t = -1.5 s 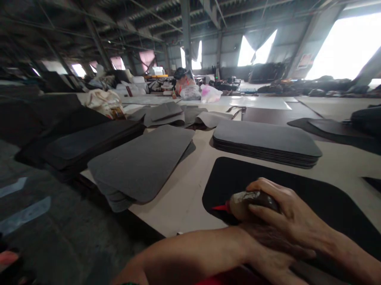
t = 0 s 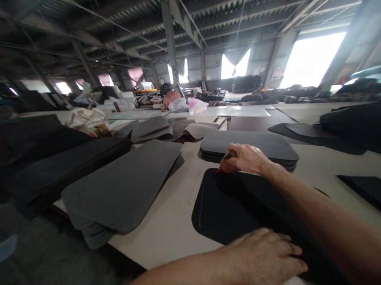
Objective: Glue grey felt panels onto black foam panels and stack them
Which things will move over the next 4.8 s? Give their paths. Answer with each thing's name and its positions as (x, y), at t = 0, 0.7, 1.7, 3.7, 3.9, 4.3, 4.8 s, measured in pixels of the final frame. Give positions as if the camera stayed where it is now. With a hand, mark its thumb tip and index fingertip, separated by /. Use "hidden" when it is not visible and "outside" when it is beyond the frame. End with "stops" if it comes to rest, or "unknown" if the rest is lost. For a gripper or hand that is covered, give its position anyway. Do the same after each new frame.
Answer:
glue bottle with red nozzle: (229, 163) (291, 172) (225, 162) outside outside hidden (335, 281)
left hand: outside/(305, 267) outside/(314, 274) outside/(303, 270) (304, 280)/(300, 255) (280, 247)/(287, 239) (268, 239)/(280, 237) (224, 195)/(223, 187)
right hand: (230, 159)/(231, 157) (289, 166)/(288, 164) (226, 160)/(227, 157) outside unknown

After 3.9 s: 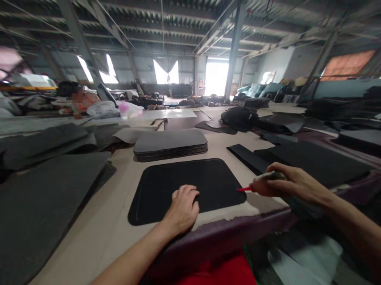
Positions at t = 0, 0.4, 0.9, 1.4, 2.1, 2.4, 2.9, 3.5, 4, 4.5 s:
glue bottle with red nozzle: (259, 180) (266, 197) (199, 196) (151, 201) (244, 149) (255, 144) (232, 139) (217, 141) stops
long black fabric strip: (257, 162) (257, 162) (257, 162) (257, 162) (257, 162) (257, 162) (257, 162) (257, 162) (287, 174) (297, 166)
left hand: (195, 201)/(200, 194) (189, 201)/(197, 196) (159, 187)/(158, 181) (158, 188)/(159, 180) (157, 188)/(160, 183) (165, 189)/(166, 187) (187, 197)/(186, 177) (187, 194)/(185, 177) (187, 192)/(185, 177) (184, 190)/(183, 179)

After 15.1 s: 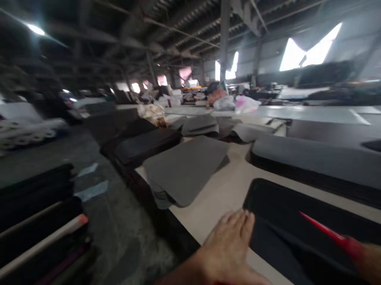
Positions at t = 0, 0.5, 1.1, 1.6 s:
glue bottle with red nozzle: hidden outside (297, 256) (295, 251)
left hand: (279, 284)/(256, 215) (255, 252)/(247, 207) (262, 263)/(247, 209) (251, 242)/(248, 208)

